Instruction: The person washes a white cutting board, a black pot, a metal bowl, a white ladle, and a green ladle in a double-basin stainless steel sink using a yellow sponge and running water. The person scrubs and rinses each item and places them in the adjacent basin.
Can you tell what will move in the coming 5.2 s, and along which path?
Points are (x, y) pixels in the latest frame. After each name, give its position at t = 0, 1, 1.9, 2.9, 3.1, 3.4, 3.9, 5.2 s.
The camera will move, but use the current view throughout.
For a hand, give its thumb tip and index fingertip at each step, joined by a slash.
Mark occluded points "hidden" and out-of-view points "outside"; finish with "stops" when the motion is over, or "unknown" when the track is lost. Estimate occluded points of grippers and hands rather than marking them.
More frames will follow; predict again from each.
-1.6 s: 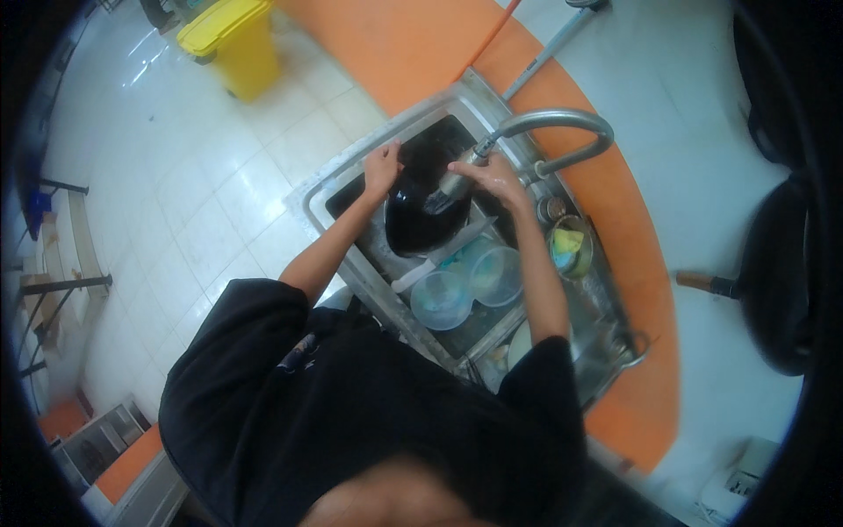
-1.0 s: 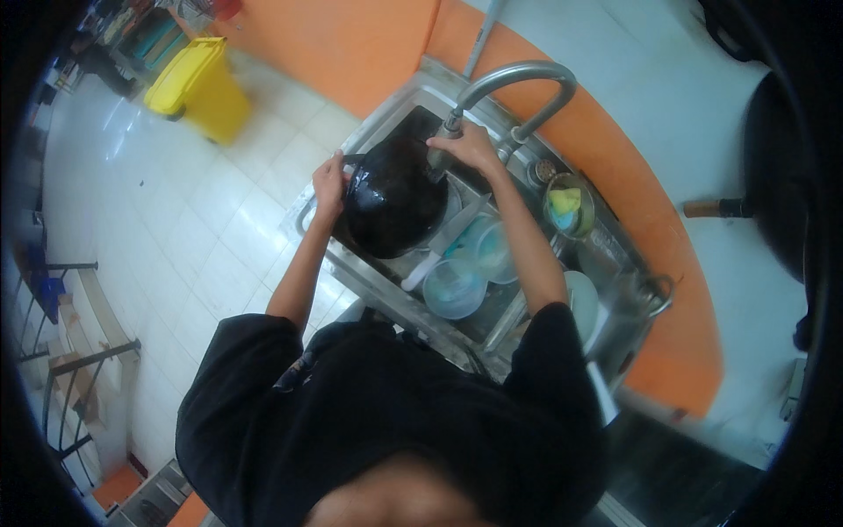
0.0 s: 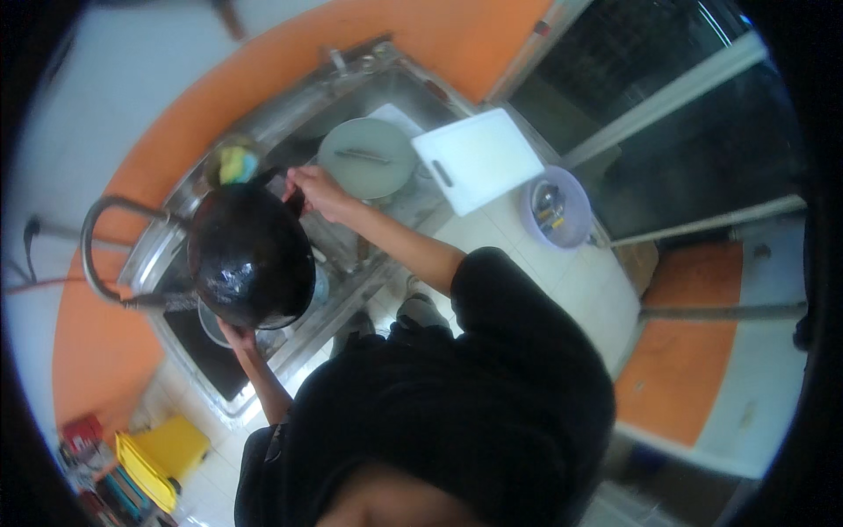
black two-handled pot: (252, 257) (576, 217) (558, 208) hidden hidden hidden hidden hidden
metal bowl: (215, 324) (215, 324) (215, 324) (247, 294) (218, 306) (202, 294) (200, 290) (211, 276)
left hand: (215, 307)/(223, 293) (242, 211)/(242, 209) (287, 300)/(272, 292) (270, 314)/(264, 316) (250, 305)/(238, 300) (232, 267)/(225, 252) (211, 292)/(206, 289) (230, 279)/(219, 272)
right hand: (289, 171)/(288, 189) (564, 244)/(561, 240) (487, 265)/(493, 268) (324, 257)/(324, 258) (236, 258)/(230, 256) (210, 257)/(209, 259) (220, 239)/(209, 238) (214, 257)/(213, 259)

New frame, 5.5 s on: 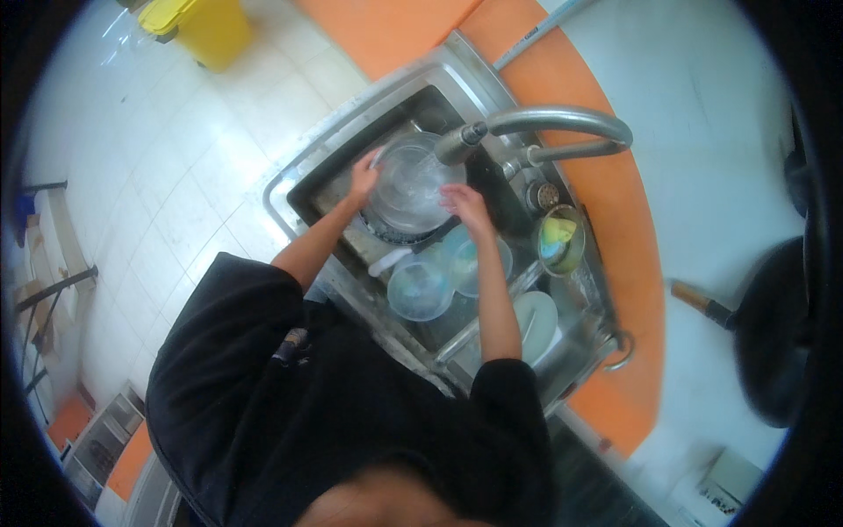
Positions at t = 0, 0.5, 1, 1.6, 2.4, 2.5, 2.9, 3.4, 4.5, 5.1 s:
metal bowl: (418, 182) (397, 192) (407, 190) stops
white-handled knife: (415, 246) (415, 246) (447, 224) (418, 268) (388, 178) (391, 174) (396, 179) (406, 184) (404, 190) (416, 183)
pull-out faucet spray head: (458, 142) (458, 142) (458, 142) (458, 142) (446, 117) (452, 120) (426, 176) (422, 184) (439, 156) (438, 153)
left hand: (383, 164)/(383, 150) (345, 179)/(335, 173) (395, 272)/(387, 266) (416, 289)/(409, 303) (353, 212)/(362, 213) (360, 208)/(367, 210) (386, 204)/(390, 208) (410, 201)/(416, 202) (378, 204)/(360, 197) (394, 185)/(379, 172)
right hand: (451, 196)/(444, 190) (405, 238)/(409, 238) (437, 279)/(435, 272) (441, 298)/(437, 289) (438, 137)/(451, 104) (436, 130)/(453, 100) (411, 164)/(410, 158) (408, 179)/(404, 171) (423, 168)/(425, 156) (415, 159)/(426, 156)

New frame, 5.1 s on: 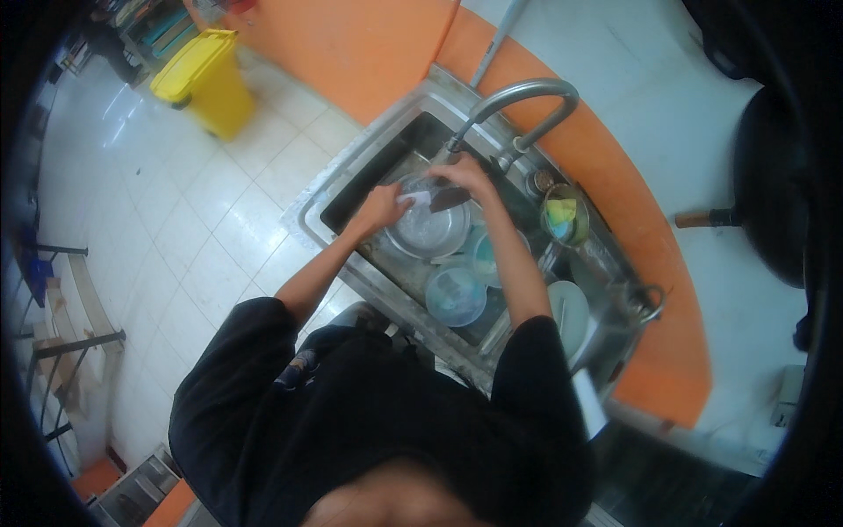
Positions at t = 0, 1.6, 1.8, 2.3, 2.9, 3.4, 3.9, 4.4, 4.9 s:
white-handled knife: (432, 199) (616, 390) (620, 432) (563, 421) (567, 426) hidden hidden hidden hidden
clear plastic container: (495, 258) (495, 258) (495, 258) (495, 258) (501, 252) (444, 179) (429, 179) (415, 176) (428, 180)
left hand: (414, 201)/(399, 193) (528, 295)/(548, 281) (486, 276)/(493, 264) (419, 269)/(421, 258) (474, 254)/(485, 255) (441, 220)/(438, 213) (426, 205)/(435, 190) (381, 214)/(385, 194) (373, 229)/(375, 206)
right hand: (427, 172)/(436, 170) (633, 392)/(632, 388) (629, 431)/(628, 431) (542, 413)/(559, 407) (553, 418)/(563, 413) (559, 300)/(564, 291) (442, 215)/(450, 205) (430, 187)/(443, 184) (432, 198)/(441, 191)

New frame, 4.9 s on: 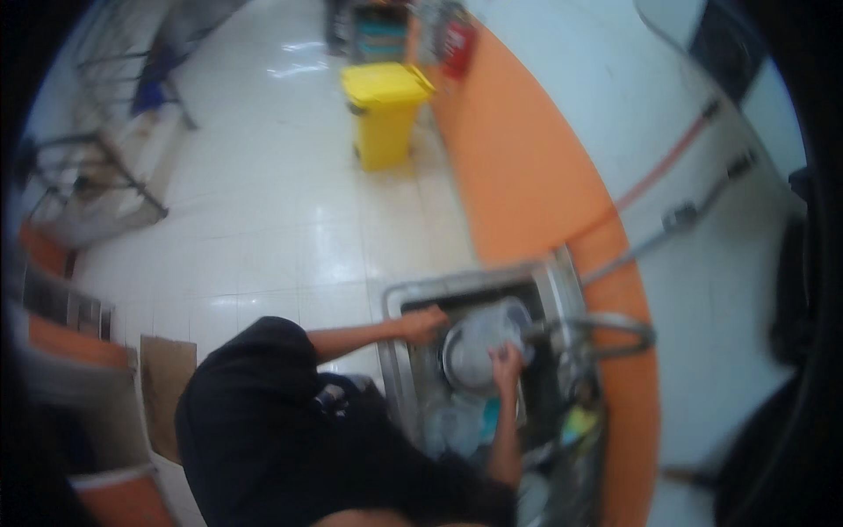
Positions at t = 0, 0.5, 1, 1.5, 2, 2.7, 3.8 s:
clear plastic container: (499, 333) (502, 340) (497, 351) (509, 359) (508, 352) (500, 359) (503, 351)
left hand: (432, 339)/(447, 324) (435, 336)/(447, 326) (486, 325)/(493, 316) (526, 339)/(531, 327) (509, 361)/(516, 338) (487, 345)/(492, 329) (478, 336)/(488, 326)
right hand: (492, 348)/(503, 348) (504, 345)/(513, 344) (523, 347)/(518, 359) (541, 371)/(529, 367) (525, 353)/(518, 359) (478, 369)/(480, 367) (509, 321)/(527, 314)

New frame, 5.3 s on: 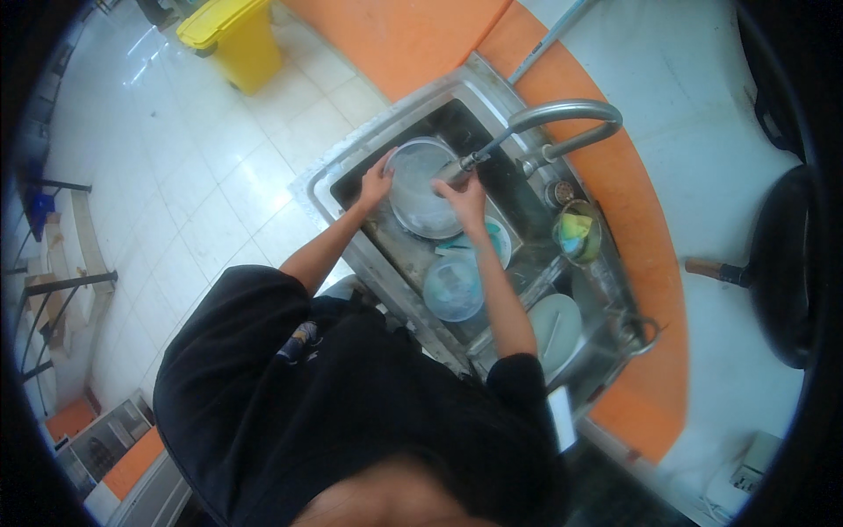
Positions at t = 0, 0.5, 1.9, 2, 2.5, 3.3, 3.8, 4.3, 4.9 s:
clear plastic container: (424, 179) (456, 190) (466, 191) (467, 191) (437, 195) (429, 194) (428, 205) (442, 203) (456, 191)
pull-out faucet spray head: (457, 170) (476, 156) (476, 156) (476, 156) (476, 156) (476, 156) (467, 148) (462, 166) (481, 159)
left hand: (393, 169)/(394, 146) (427, 184)/(433, 163) (434, 179)/(436, 160) (436, 179)/(438, 160) (437, 167)/(432, 151) (440, 172)/(434, 161) (452, 181)/(443, 175) (455, 182)/(453, 173) (420, 219)/(435, 218)
right hand: (433, 181)/(454, 166) (448, 203)/(459, 188) (437, 214)/(440, 204) (434, 214)/(438, 202) (460, 186)/(457, 185) (448, 177)/(449, 182) (462, 173)/(469, 154) (454, 188)/(462, 169) (441, 231)/(445, 208)

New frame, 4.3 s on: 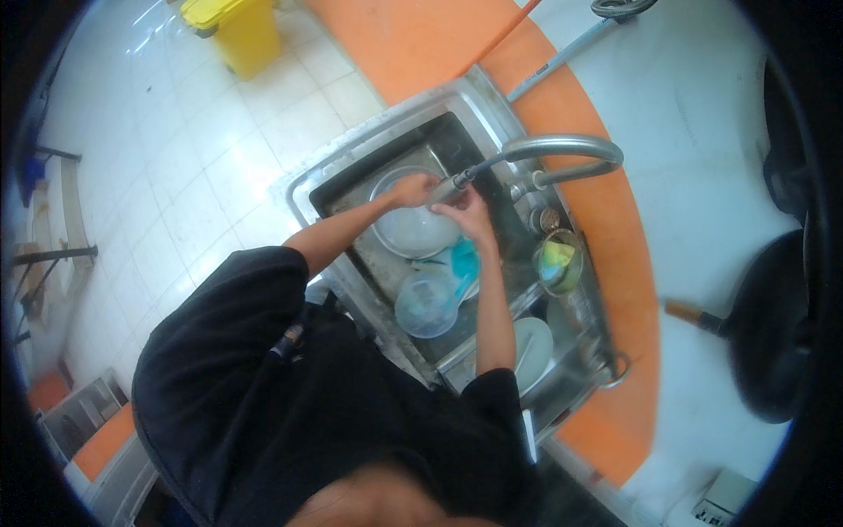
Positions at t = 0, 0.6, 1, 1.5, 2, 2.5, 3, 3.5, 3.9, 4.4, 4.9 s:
clear plastic container: (423, 217) (441, 210) (434, 204) (458, 202) (458, 283) (454, 286) (499, 369) (517, 478) (516, 468) (527, 454) (527, 454)
pull-out faucet spray head: (445, 192) (466, 181) stops
left hand: (439, 198)/(438, 187) (399, 233)/(414, 234) (392, 209)/(410, 197) (370, 215)/(380, 197) (373, 216)/(379, 201) (435, 238)/(432, 244) (495, 313)/(482, 301) (485, 376)/(483, 366) (440, 313)/(437, 302) (382, 271)/(384, 256) (377, 242)/(379, 234)
right hand: (436, 206)/(447, 187) (418, 247)/(426, 223) (418, 236)/(413, 230) (430, 227)/(429, 223) (492, 269)/(488, 269) (482, 292)/(474, 282) (492, 381)/(509, 365) (511, 498)/(500, 491) (514, 490)/(508, 493) (410, 296)/(419, 287) (432, 296)/(439, 286)

